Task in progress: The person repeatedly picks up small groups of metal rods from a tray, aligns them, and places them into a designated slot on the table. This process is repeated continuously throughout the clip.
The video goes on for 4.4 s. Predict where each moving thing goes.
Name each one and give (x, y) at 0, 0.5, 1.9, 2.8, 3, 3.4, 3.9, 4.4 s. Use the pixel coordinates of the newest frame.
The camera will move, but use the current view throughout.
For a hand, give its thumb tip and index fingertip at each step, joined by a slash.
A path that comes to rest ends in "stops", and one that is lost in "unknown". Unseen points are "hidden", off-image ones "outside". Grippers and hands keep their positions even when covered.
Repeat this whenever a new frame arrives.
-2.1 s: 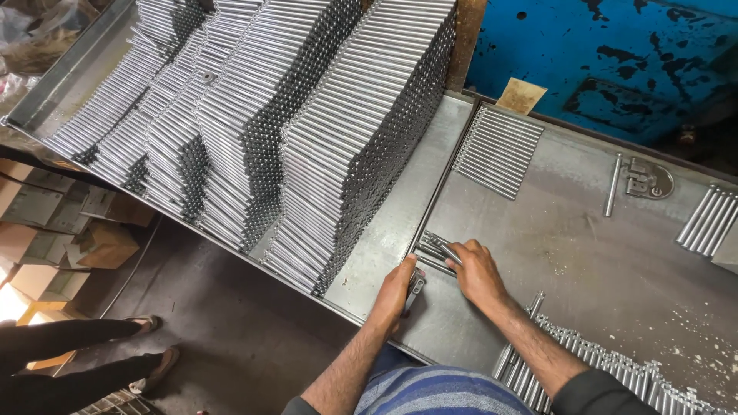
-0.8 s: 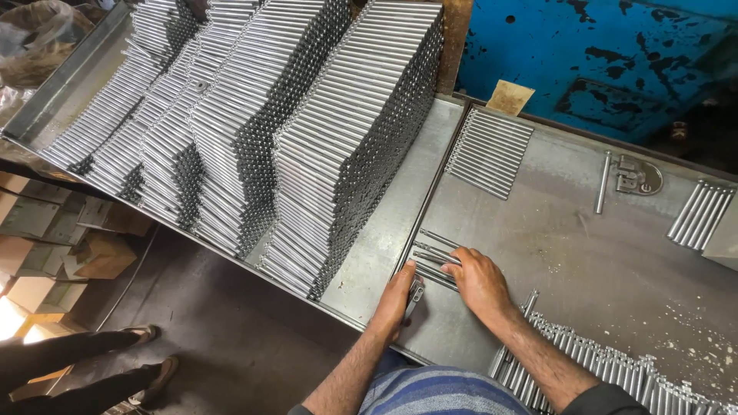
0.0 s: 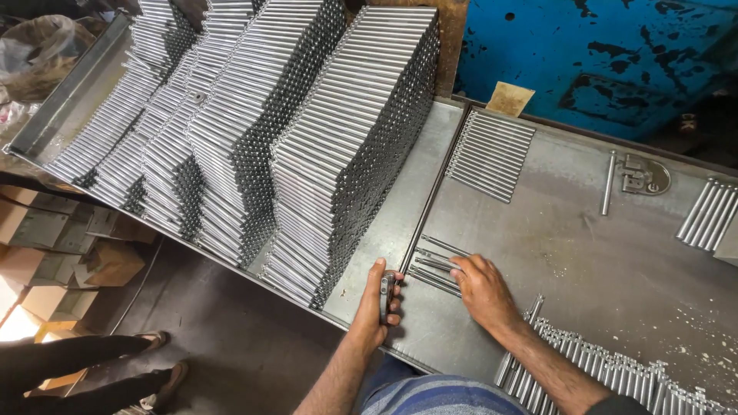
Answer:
handheld metal snap gauge: (386, 299) (359, 306) (368, 303) (365, 300) (361, 302) (391, 314) (420, 316) (416, 303)
bunch of steel rods: (439, 265) (469, 201) (473, 210) stops
bunch of steel rods: hidden hidden (513, 325) (515, 308) (511, 307) (499, 312) (460, 279) (454, 247)
left hand: (380, 259)/(401, 278) (363, 277)/(368, 274) (381, 321)/(379, 283) (378, 318)/(373, 278) (378, 315)/(364, 276) (412, 329)/(396, 289) (417, 277)/(437, 296) (410, 268)/(427, 288)
right hand: (453, 275)/(451, 260) (466, 222)/(469, 193) (486, 334)/(537, 347) (502, 295)/(503, 287) (504, 297)/(501, 284) (481, 312)/(481, 301) (469, 296)/(470, 284) (464, 259)/(463, 247)

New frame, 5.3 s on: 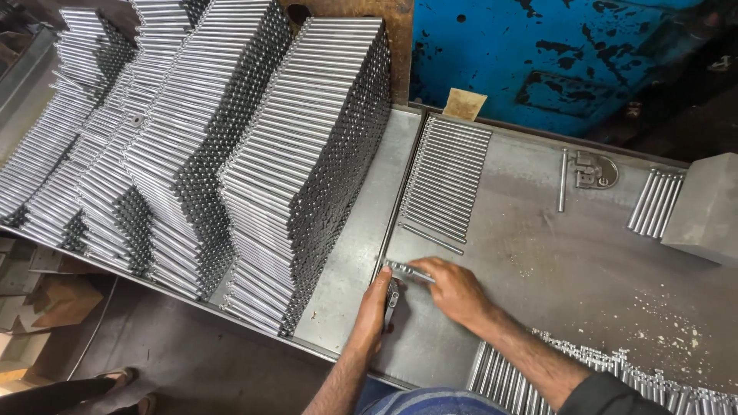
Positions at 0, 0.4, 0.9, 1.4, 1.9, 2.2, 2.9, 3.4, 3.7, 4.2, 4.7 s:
handheld metal snap gauge: (392, 301) (381, 309) (376, 330) (386, 325) (396, 331) (400, 317) (397, 314) (390, 313) (396, 311) (362, 314) (313, 326)
bunch of steel rods: (409, 272) (415, 256) (515, 286) (529, 235) (483, 267) (422, 298) (413, 296) (429, 252) (405, 297) (413, 278) (430, 240)
single steel rod: hidden hidden (518, 236) (544, 214) (616, 265) stops
left hand: (385, 267)/(405, 279) (373, 273)/(396, 292) (369, 295)/(399, 316) (382, 290)/(409, 311) (393, 295)/(413, 310) (401, 292)/(412, 296) (389, 294)/(410, 295) (383, 277)/(404, 295) (393, 279)/(407, 292) (352, 277)/(377, 296) (301, 295)/(335, 303)
right hand: (428, 281)/(408, 266) (429, 269)/(421, 262) (498, 272)/(492, 268) (530, 249)/(530, 228) (492, 280)/(491, 273) (416, 312)/(415, 311) (409, 307)/(404, 306) (447, 267)/(441, 256) (413, 301)/(407, 308) (429, 287)/(423, 279) (430, 251)/(470, 214)

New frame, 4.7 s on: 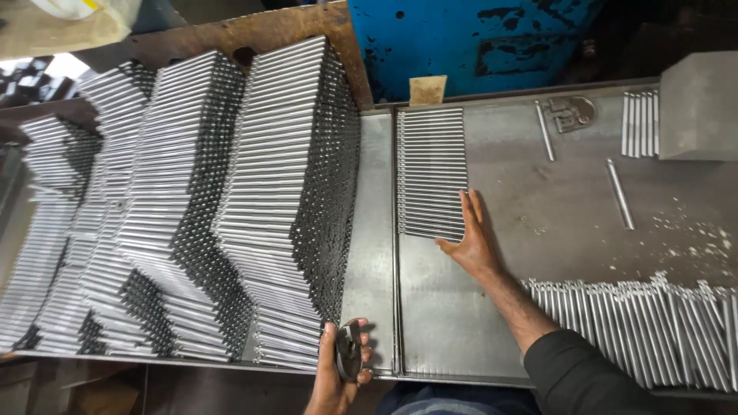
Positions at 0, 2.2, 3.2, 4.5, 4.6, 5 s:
handheld metal snap gauge: (348, 352) hidden (412, 335) (412, 341) (423, 336) (430, 324)
bunch of steel rods: hidden (452, 279) (425, 279) (503, 240) (461, 272) (448, 292)
left hand: (327, 325)/(363, 322) (448, 261)/(472, 272) (393, 297)/(421, 313) (393, 304)/(424, 312) (405, 299)/(432, 309) (418, 290)/(427, 296)
right hand: (438, 241)/(464, 192) (481, 279)/(464, 268) (447, 286)/(427, 275) (512, 253)/(507, 242) (476, 281)/(477, 272) (451, 302)/(450, 302)

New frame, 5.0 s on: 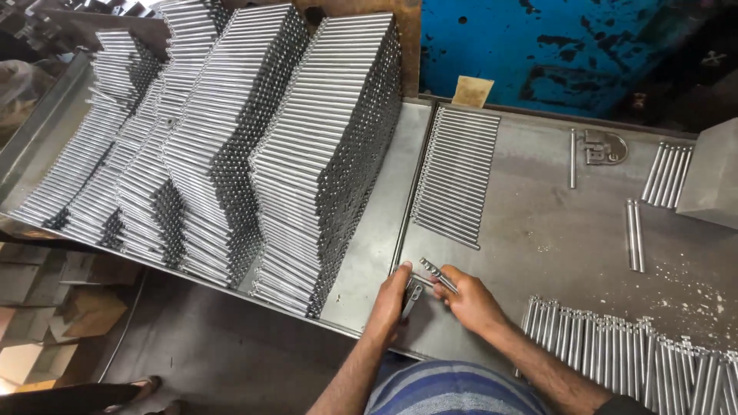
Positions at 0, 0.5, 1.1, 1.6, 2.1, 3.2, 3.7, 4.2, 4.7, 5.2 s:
handheld metal snap gauge: (412, 300) (411, 290) (410, 293) (397, 305) (407, 303) (347, 293) (367, 312) (362, 310) (366, 306) (421, 328)
bunch of steel rods: (436, 276) (433, 274) (431, 275) (436, 244) (414, 288) (441, 246) stops
bunch of steel rods: hidden hidden hidden hidden hidden hidden (522, 311) (525, 321) (553, 244) (446, 291)
left hand: (410, 266)/(416, 276) (409, 265)/(422, 275) (406, 260)/(417, 277) (393, 266)/(408, 288) (413, 276)/(420, 293) (362, 305)/(363, 277) (380, 334)/(379, 289) (381, 328)/(374, 285) (384, 309)/(370, 285) (414, 290)/(425, 301)
right hand: (436, 285)/(435, 285) (421, 289)/(419, 288) (432, 287)/(430, 291) (443, 266)/(452, 256) (423, 295)/(415, 305) (490, 310)/(529, 288) (498, 319)/(545, 323) (528, 303)/(523, 304) (535, 241)/(528, 239) (455, 300)/(457, 291)

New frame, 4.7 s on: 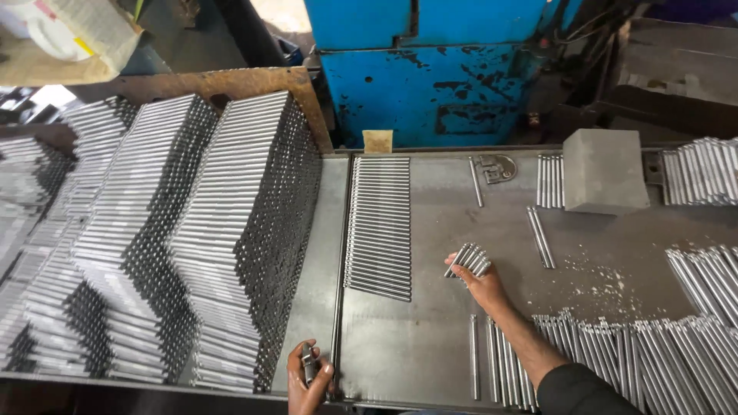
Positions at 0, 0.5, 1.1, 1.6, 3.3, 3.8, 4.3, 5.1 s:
handheld metal snap gauge: (310, 365) (365, 374) (342, 380) (340, 372) hidden hidden hidden (343, 364)
bunch of steel rods: (468, 262) (384, 329) (372, 300) (377, 316) hidden hidden (374, 315) (378, 320)
left hand: (327, 364)/(313, 342) (350, 337)/(367, 344) (327, 345)/(351, 358) (325, 337)/(348, 351) unknown
right hand: (453, 263)/(448, 262) (392, 337)/(394, 327) (383, 311)/(379, 294) (380, 329)/(380, 318) unknown

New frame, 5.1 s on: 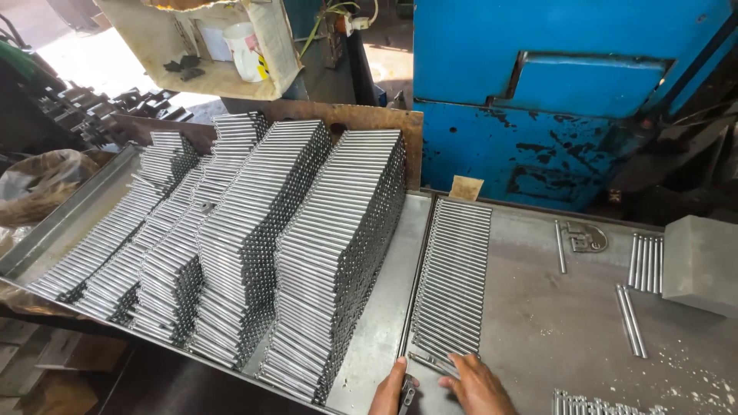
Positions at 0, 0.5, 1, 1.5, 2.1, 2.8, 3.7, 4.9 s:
handheld metal snap gauge: (407, 395) (414, 396) (384, 399) (369, 366) (367, 370) (364, 372) outside outside
bunch of steel rods: (436, 363) (423, 381) (442, 364) (441, 360) (441, 360) (441, 360) hidden hidden
bunch of steel rods: hidden hidden hidden hidden (551, 410) (528, 414) (474, 377) (434, 402)
left hand: (401, 353)/(419, 385) (406, 368)/(423, 385) (376, 354)/(401, 380) (387, 378)/(377, 346) (387, 385)/(368, 343) (381, 382)/(362, 342) (421, 392)/(438, 406) (411, 400)/outside
right hand: (448, 381)/(450, 356) (426, 390)/(433, 407) (440, 375)/(464, 336) (492, 385)/(527, 358) outside (518, 408)/(528, 414) (484, 400)/(483, 402) outside

